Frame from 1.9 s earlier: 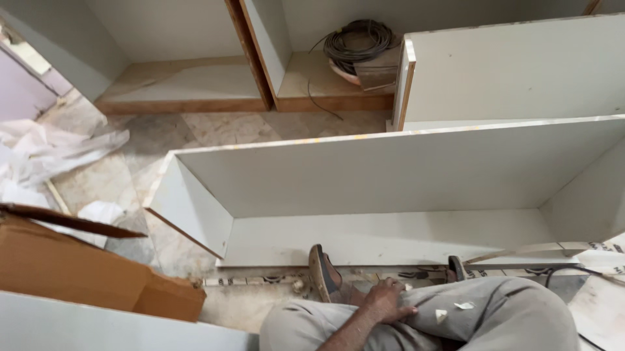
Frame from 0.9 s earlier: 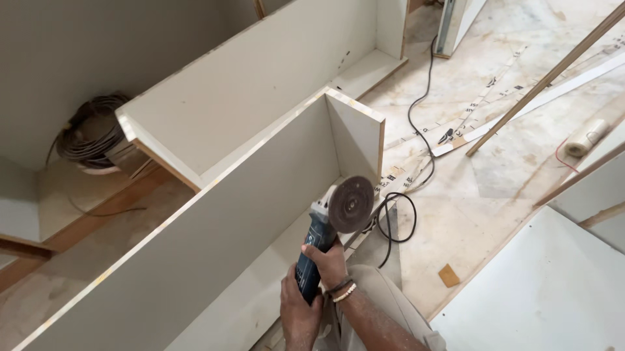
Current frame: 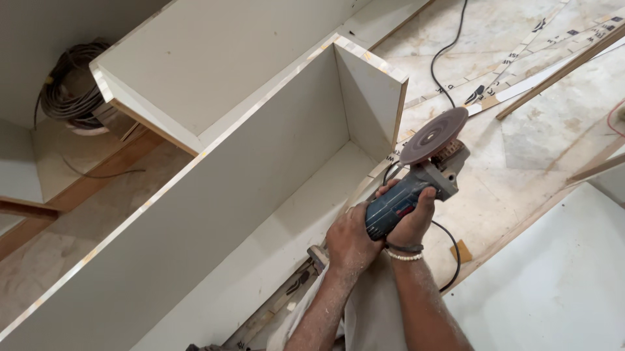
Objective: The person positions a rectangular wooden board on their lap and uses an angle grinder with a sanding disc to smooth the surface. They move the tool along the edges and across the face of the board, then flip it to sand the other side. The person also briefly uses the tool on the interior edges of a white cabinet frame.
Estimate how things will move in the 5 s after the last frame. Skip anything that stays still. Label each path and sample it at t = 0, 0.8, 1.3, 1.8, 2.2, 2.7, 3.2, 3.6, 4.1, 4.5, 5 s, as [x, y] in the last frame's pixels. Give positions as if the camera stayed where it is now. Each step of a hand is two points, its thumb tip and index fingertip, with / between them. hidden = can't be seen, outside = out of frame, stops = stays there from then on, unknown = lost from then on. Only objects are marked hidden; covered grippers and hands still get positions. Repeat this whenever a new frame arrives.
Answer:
angle grinder with red sanding disc: [418, 182] [413, 156] [410, 156] [410, 157] [409, 155] [411, 156] [411, 154] [411, 155] [413, 158] [438, 172] [430, 174]
left hand: [382, 235]/[366, 204] [389, 226]/[369, 198] [388, 228]/[367, 201] [390, 228]/[369, 205] [390, 228]/[368, 204] [391, 229]/[370, 205] [389, 230]/[369, 203] [389, 230]/[368, 203] [387, 226]/[370, 195] [403, 155]/[375, 126] [411, 93]/[390, 88]
right hand: [434, 194]/[402, 182] [424, 155]/[403, 150] [418, 154]/[400, 154] [416, 153]/[395, 158] [416, 152]/[397, 156] [417, 154]/[397, 157] [416, 154]/[398, 155] [419, 154]/[398, 156] [423, 158]/[402, 157] [450, 166]/[431, 161] [449, 166]/[428, 161]

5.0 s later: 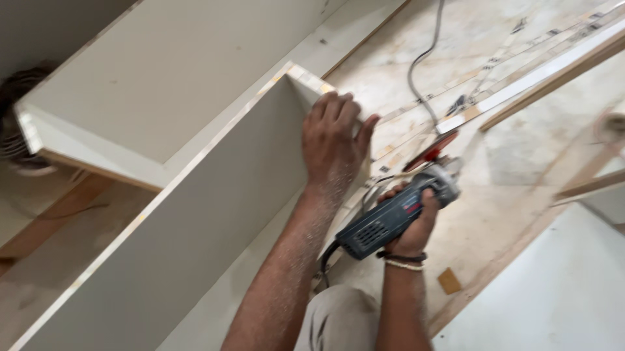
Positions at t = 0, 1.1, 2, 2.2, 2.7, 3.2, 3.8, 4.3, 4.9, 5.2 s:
angle grinder with red sanding disc: [410, 200] [309, 251] outside outside outside outside outside outside outside outside
left hand: [379, 120]/[356, 114] [317, 330]/[295, 295] outside outside outside outside outside outside outside outside
right hand: [429, 192]/[407, 184] [314, 272]/[294, 234] outside/[232, 347] outside/[233, 344] outside outside outside outside outside outside

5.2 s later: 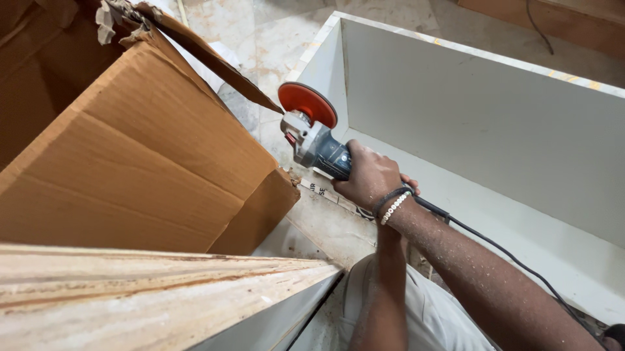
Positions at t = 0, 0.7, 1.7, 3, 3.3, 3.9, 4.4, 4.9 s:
angle grinder with red sanding disc: [318, 144] [319, 144] [433, 171] outside outside outside outside outside
left hand: [380, 187]/[403, 177] [381, 186]/[404, 178] [472, 229]/[495, 217] outside/[591, 303] [397, 133]/[364, 131] [353, 94]/[303, 89] [391, 124]/[362, 115] outside
right hand: [339, 183]/[351, 156] [338, 182]/[352, 159] [436, 228]/[464, 191] outside outside outside outside outside

